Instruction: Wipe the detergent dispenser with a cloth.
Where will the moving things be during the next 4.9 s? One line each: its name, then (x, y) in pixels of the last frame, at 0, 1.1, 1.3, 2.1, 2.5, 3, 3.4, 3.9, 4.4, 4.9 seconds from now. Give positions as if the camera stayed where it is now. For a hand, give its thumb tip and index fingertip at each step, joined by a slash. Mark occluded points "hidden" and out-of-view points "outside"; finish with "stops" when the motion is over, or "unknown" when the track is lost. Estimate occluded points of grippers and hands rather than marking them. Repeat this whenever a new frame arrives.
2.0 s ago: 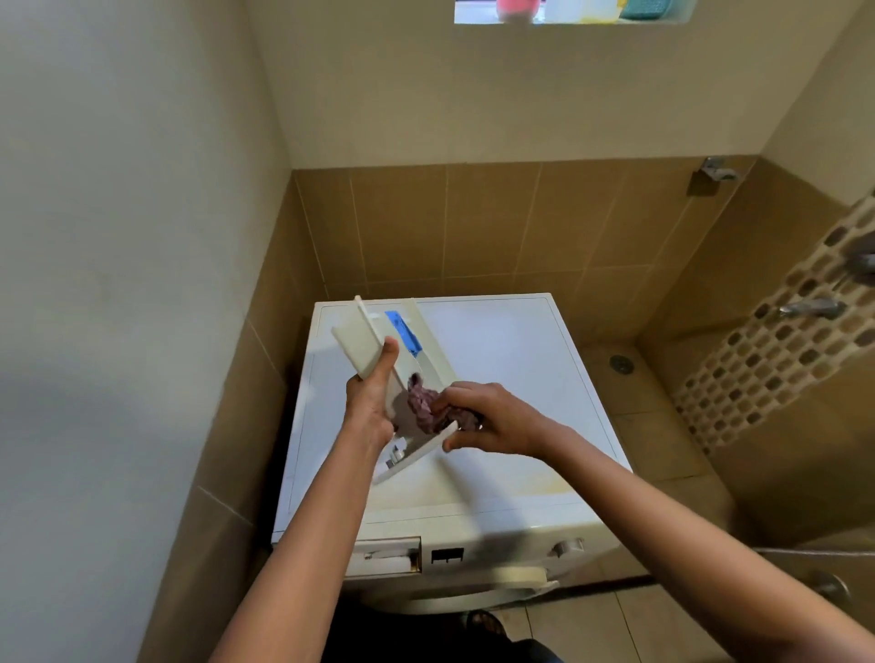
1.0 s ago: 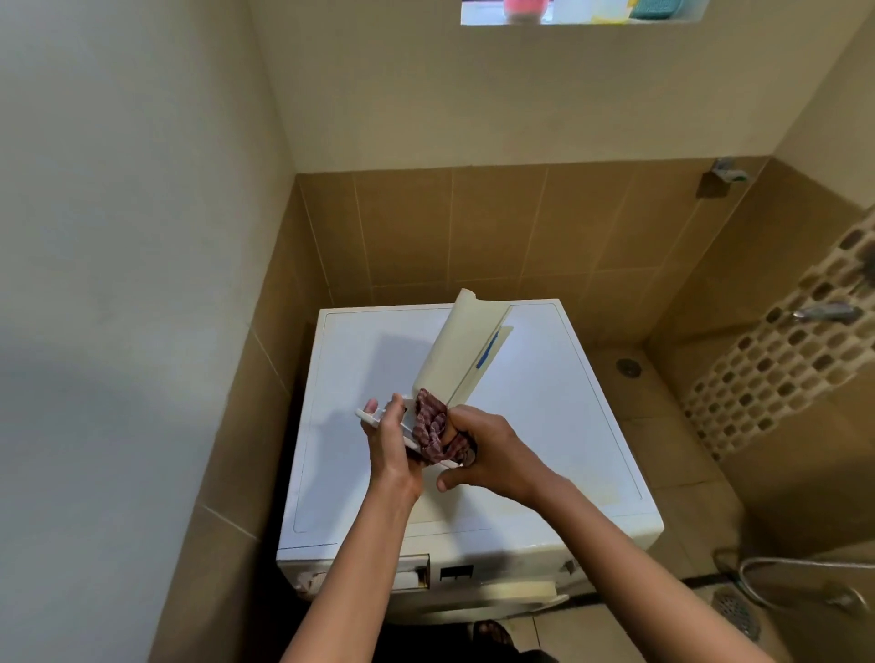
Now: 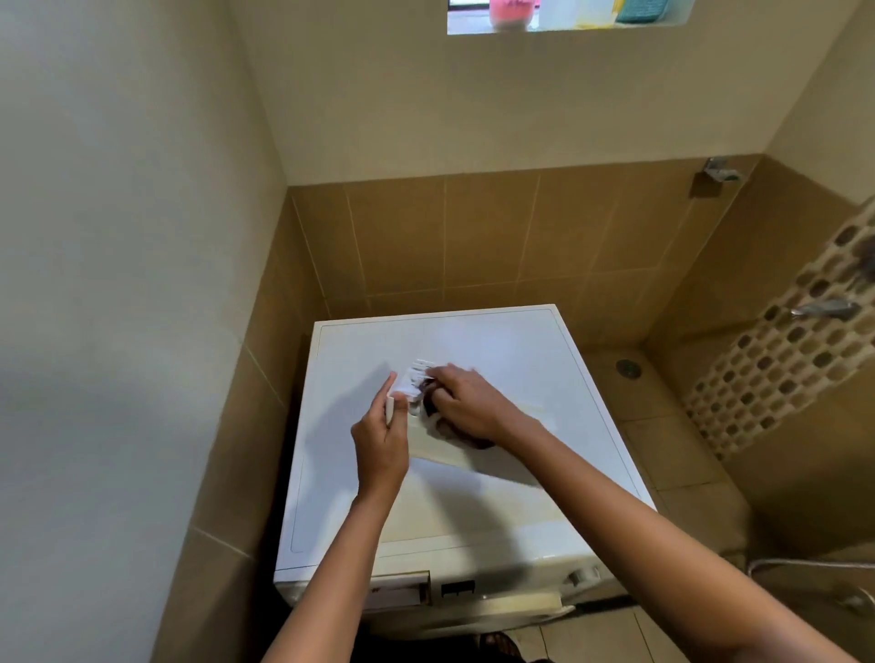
white detergent dispenser drawer: (458, 444) (478, 448) (480, 438) (467, 470) (442, 426) (426, 401) (423, 367) (434, 392) (437, 392) (425, 396)
red checkered cloth: (444, 414) (474, 370) (461, 362) (482, 375) (464, 332) (444, 372) (462, 316) (446, 311) (430, 321) (504, 405)
left hand: (397, 391)/(392, 370) (449, 371)/(445, 341) (435, 358)/(428, 334) (437, 360)/(440, 341) (345, 354)/(406, 378) (387, 357)/(406, 363) (388, 345)/(403, 350) (424, 350)/(430, 363) (414, 354)/(421, 360) (400, 373)/(400, 370)
right hand: (436, 389)/(429, 384) (487, 365)/(471, 349) (471, 374)/(450, 357) (461, 365)/(452, 356) (483, 339)/(474, 326) (469, 405)/(432, 368) (464, 331)/(447, 306) (447, 319)/(429, 307) (441, 332)/(414, 316) (502, 351)/(486, 366)

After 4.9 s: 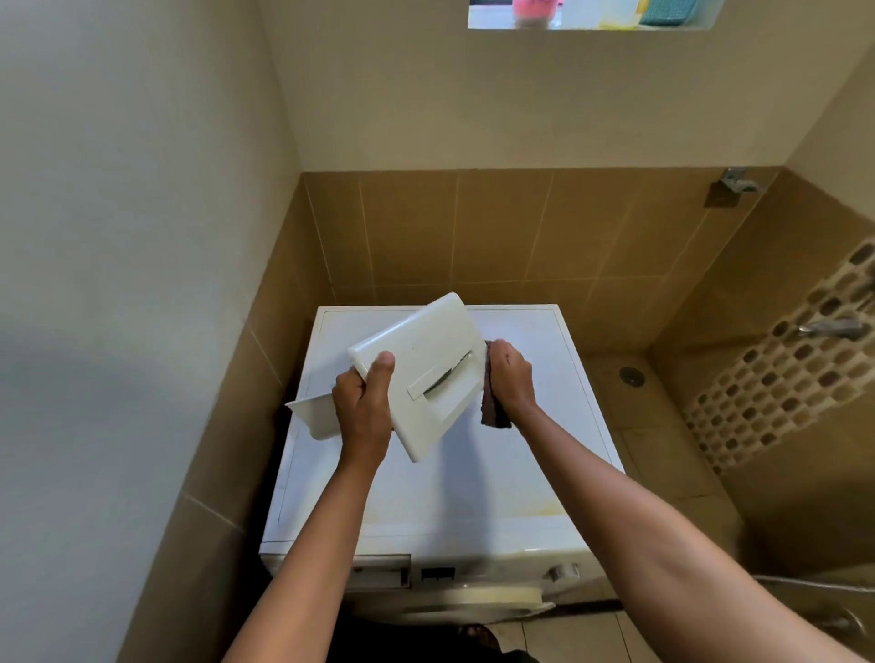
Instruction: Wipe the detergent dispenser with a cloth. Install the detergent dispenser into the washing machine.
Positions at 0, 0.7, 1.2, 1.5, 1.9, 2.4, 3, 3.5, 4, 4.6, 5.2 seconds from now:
white detergent dispenser drawer: (414, 380) (390, 417) (417, 485) (426, 609) outside outside outside outside outside stops
red checkered cloth: (494, 396) (474, 485) stops
left hand: (390, 356)/(392, 354) (318, 403)/(325, 393) (339, 476)/(345, 446) (330, 618)/(350, 573) outside outside outside outside outside outside outside
right hand: (497, 344)/(480, 357) (475, 458)/(480, 446) (499, 445)/(484, 423) (509, 590)/(499, 524) outside outside outside outside outside outside outside

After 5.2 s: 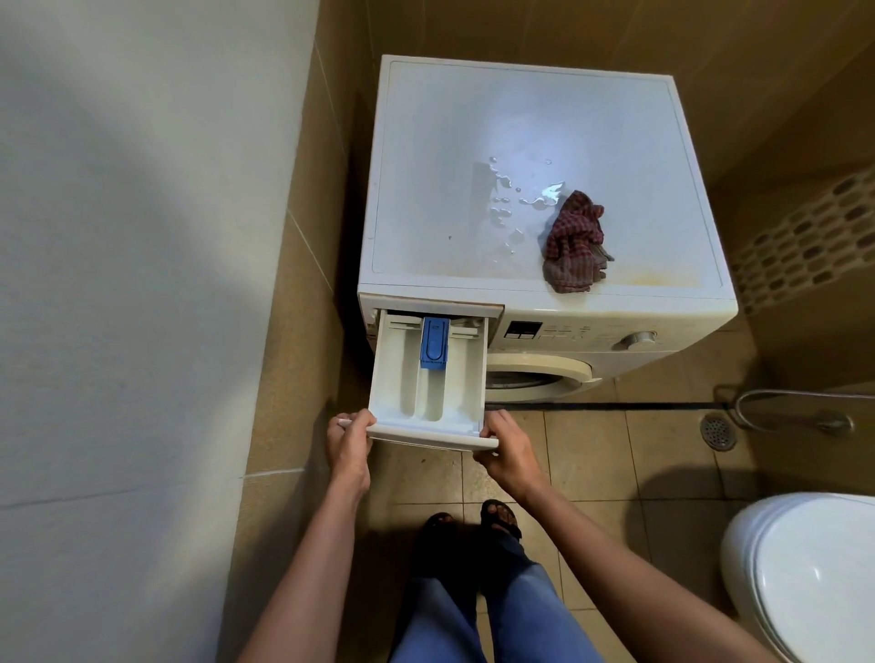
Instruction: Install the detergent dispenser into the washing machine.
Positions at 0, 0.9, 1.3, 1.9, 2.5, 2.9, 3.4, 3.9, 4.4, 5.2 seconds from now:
white detergent dispenser drawer: (428, 381) (434, 382) (429, 382) (429, 373) (431, 353) (431, 342) (432, 324) (433, 321) stops
left hand: (372, 421)/(362, 419) (380, 421)/(369, 422) (375, 418)/(362, 422) (379, 394)/(367, 398) (382, 348)/(372, 352) (387, 345)/(388, 361) (389, 311)/(389, 331) (387, 301)/(394, 317) (411, 297)/(425, 326) (425, 289)/(430, 301)
right hand: (478, 457)/(482, 441) (488, 456)/(491, 443) (481, 457)/(482, 420) (480, 434)/(479, 391) (486, 387)/(488, 357) (482, 366)/(500, 358) (477, 335)/(496, 338) (479, 330)/(494, 334) (481, 355)/(480, 364) (500, 347)/(500, 357)

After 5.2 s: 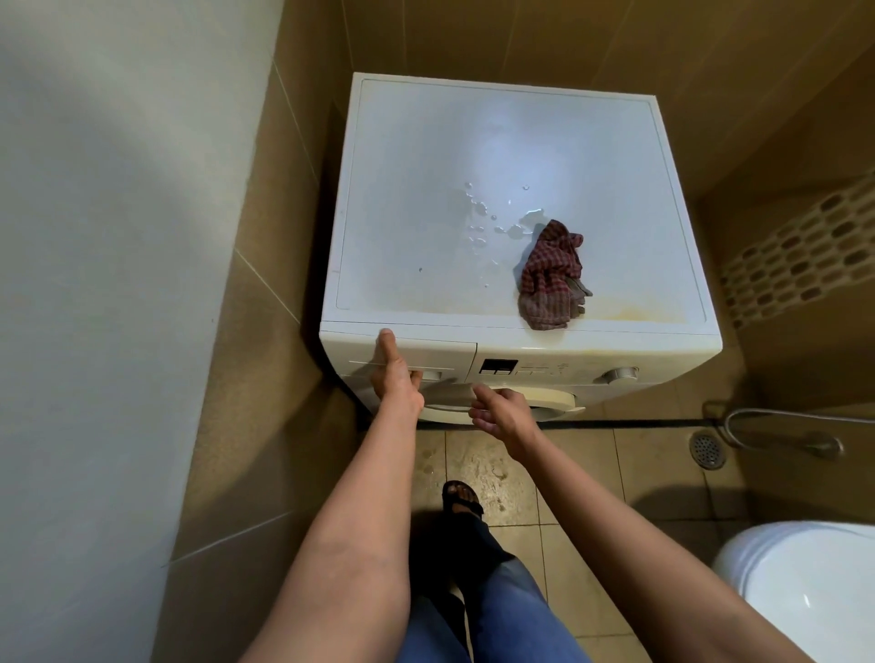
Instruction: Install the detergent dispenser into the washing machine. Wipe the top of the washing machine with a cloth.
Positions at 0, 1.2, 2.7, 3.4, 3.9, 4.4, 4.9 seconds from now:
white detergent dispenser drawer: (407, 357) (394, 410) (395, 405) (403, 361) (406, 361) (480, 352) (480, 352)
left hand: (393, 326)/(399, 338) (384, 401)/(396, 411) (359, 405)/(383, 404) (381, 347)/(400, 357) (384, 341)/(391, 355) (496, 325)/(480, 337) (521, 301)/(520, 301)
right hand: (473, 386)/(475, 396) (461, 438)/(481, 427) (458, 454)/(468, 436) (469, 431)/(479, 418) (475, 426)/(485, 415) (531, 353)/(535, 357) (555, 285)/(579, 289)

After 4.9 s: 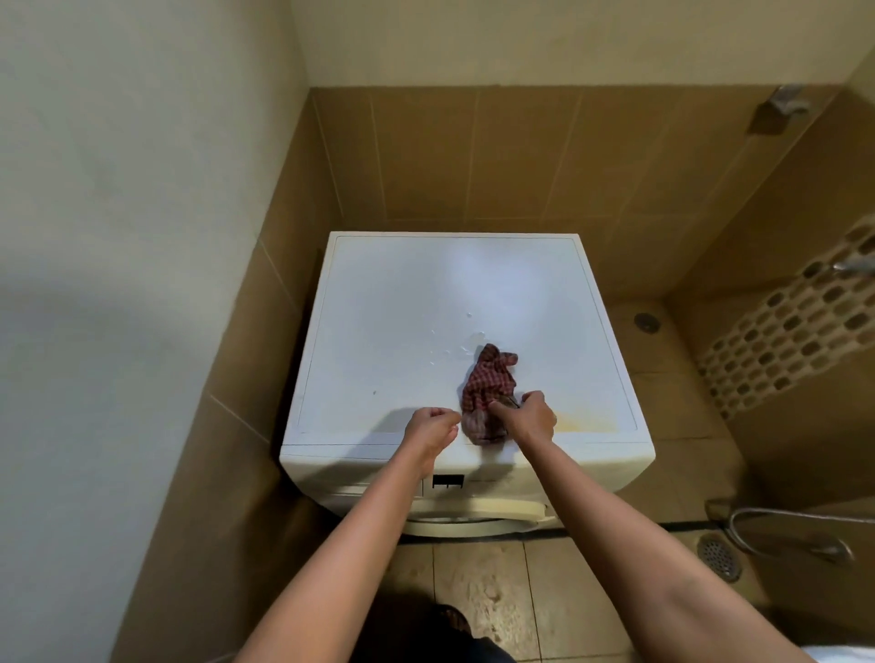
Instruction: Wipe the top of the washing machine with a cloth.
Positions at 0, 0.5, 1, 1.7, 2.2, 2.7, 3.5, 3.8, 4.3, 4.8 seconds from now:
red checkered cloth: (488, 394) (495, 376) (484, 348) (498, 299) (495, 336) (497, 322) (491, 334) (487, 333) (483, 324) (503, 312)
left hand: (458, 420)/(455, 421) (487, 378)/(472, 375) (460, 316)/(483, 326) (509, 303)/(486, 295) (468, 288)/(482, 289) (489, 287)/(487, 286) (489, 297)/(487, 299) (491, 301)/(485, 296) (470, 278)/(490, 297) (498, 272)/(506, 277)
right hand: (491, 402)/(516, 404) (498, 368)/(502, 363) (512, 329)/(502, 350) (491, 308)/(519, 269) (515, 324)/(508, 318) (516, 298)/(534, 270) (490, 310)/(505, 295) (512, 298)/(512, 292) (489, 305)/(499, 283) (528, 283)/(508, 285)

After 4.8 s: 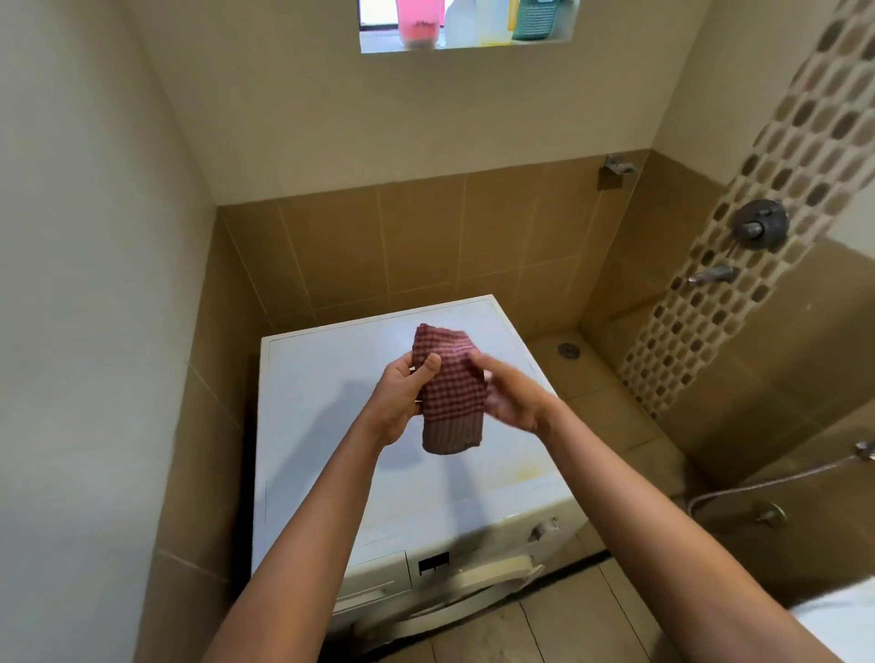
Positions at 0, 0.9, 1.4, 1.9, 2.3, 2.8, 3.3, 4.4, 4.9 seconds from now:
red checkered cloth: (450, 388) (640, 489) outside hidden hidden hidden hidden hidden hidden
left hand: (437, 354)/(445, 355) (624, 486)/(615, 416) outside outside unknown
right hand: (465, 359)/(448, 363) (643, 477)/(637, 448) outside outside unknown

